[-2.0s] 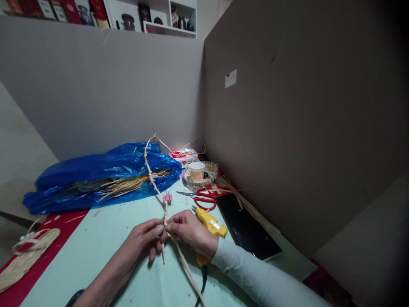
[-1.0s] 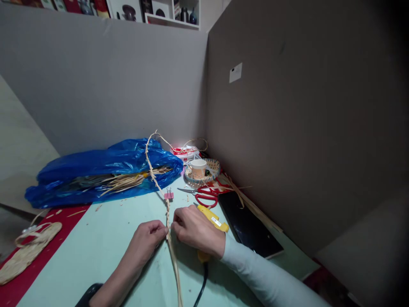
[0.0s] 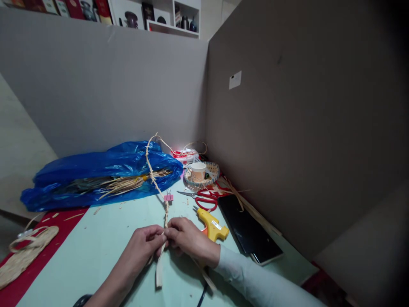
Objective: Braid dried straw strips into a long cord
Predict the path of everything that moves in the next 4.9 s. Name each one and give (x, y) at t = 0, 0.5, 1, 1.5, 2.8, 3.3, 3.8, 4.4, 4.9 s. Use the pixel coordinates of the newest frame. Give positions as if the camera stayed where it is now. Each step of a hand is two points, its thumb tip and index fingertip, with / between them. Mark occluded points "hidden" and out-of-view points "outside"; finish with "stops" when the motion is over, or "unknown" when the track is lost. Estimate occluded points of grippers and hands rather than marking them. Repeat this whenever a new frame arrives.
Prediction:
thin straw strip: hidden hidden hidden hidden hidden hidden (232, 197) (235, 191) (242, 171)
left hand: (170, 236)/(167, 243) (168, 232)/(164, 246) (167, 232)/(161, 249) (170, 257)/(178, 255) (174, 233)/(165, 245) (174, 230)/(167, 245) (176, 228)/(168, 241) (174, 230)/(168, 242) (175, 233)/(168, 241)
right hand: (166, 231)/(167, 241) (170, 232)/(169, 246) (169, 232)/(170, 246) (169, 239)/(160, 244) (172, 246)/(169, 230) (225, 191)/(224, 194) (228, 193)/(224, 195) (226, 173)/(223, 173) (238, 174)/(234, 170)

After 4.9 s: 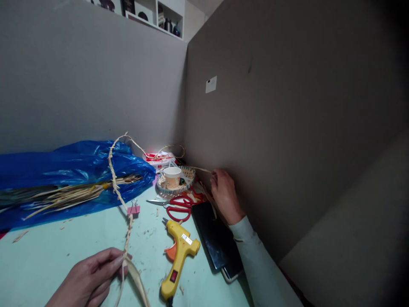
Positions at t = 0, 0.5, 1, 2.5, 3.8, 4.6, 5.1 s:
wide straw strip: hidden (214, 200) (208, 197) (201, 229) (150, 299) outside outside
left hand: (134, 257)/(126, 267) (131, 256)/(124, 268) (134, 254)/(126, 268) (132, 253)/(126, 266) (129, 253)/(130, 261) (128, 254)/(134, 257) (132, 255)/(133, 258)
right hand: (212, 180)/(208, 176) (213, 198)/(209, 200) (207, 185)/(201, 177) (185, 219)/(187, 225) (138, 274)/(153, 286) (137, 270)/(149, 285) (137, 278)/(142, 290)

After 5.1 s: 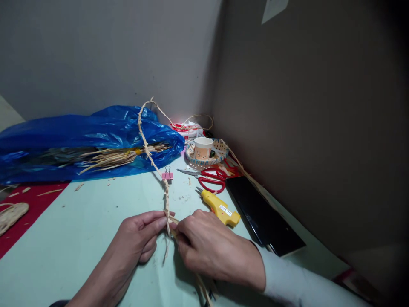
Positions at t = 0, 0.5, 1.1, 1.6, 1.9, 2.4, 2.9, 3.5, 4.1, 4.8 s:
wide straw strip: (198, 277) (205, 270) hidden hidden hidden hidden hidden hidden hidden hidden
left hand: (174, 217)/(172, 219) (171, 216)/(169, 220) (172, 221)/(175, 223) (169, 215)/(170, 226) (172, 219)/(170, 223) (166, 224)/(164, 223) (172, 237)/(176, 239) (174, 214)/(171, 219) (173, 220)/(165, 233) (170, 220)/(169, 223)
right hand: (181, 238)/(185, 247) (176, 226)/(184, 235) (173, 236)/(171, 240) (169, 215)/(172, 218) (161, 217)/(166, 235) (165, 219)/(174, 237) (165, 222)/(165, 236) (166, 228)/(169, 242) (178, 224)/(182, 231) (170, 215)/(171, 216)

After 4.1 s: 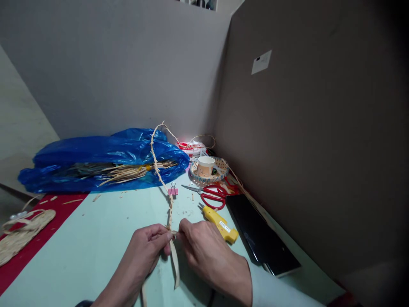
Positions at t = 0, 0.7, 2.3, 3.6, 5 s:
left hand: (177, 232)/(170, 244) (175, 231)/(174, 235) (176, 245)/(173, 271) (176, 240)/(169, 255) unknown
right hand: (181, 236)/(185, 243) (176, 226)/(175, 228) (171, 234)/(171, 250) (178, 264)/(171, 258) (172, 237)/(173, 248)

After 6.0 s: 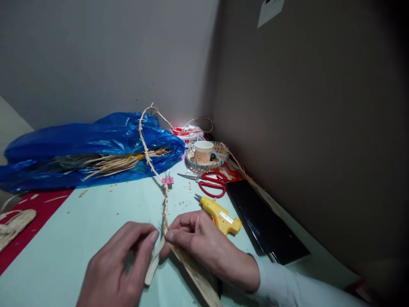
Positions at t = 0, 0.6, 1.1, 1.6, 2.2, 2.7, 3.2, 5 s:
right hand: (167, 238)/(165, 249) (178, 241)/(180, 256) (176, 265)/(176, 264) (168, 240)/(171, 241) (167, 240)/(170, 248) (170, 241)/(175, 258) (174, 243)/(172, 263) (176, 187)/(175, 195)

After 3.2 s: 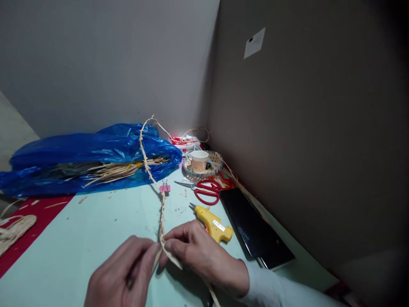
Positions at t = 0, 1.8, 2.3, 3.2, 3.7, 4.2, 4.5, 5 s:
braided straw cord: (151, 177) (152, 174) (155, 170) (158, 163) (157, 158) (150, 161) (151, 161) (153, 159)
right hand: (168, 247)/(166, 266) (172, 194)/(171, 201) (161, 183)/(166, 189) (165, 181)/(168, 185) stops

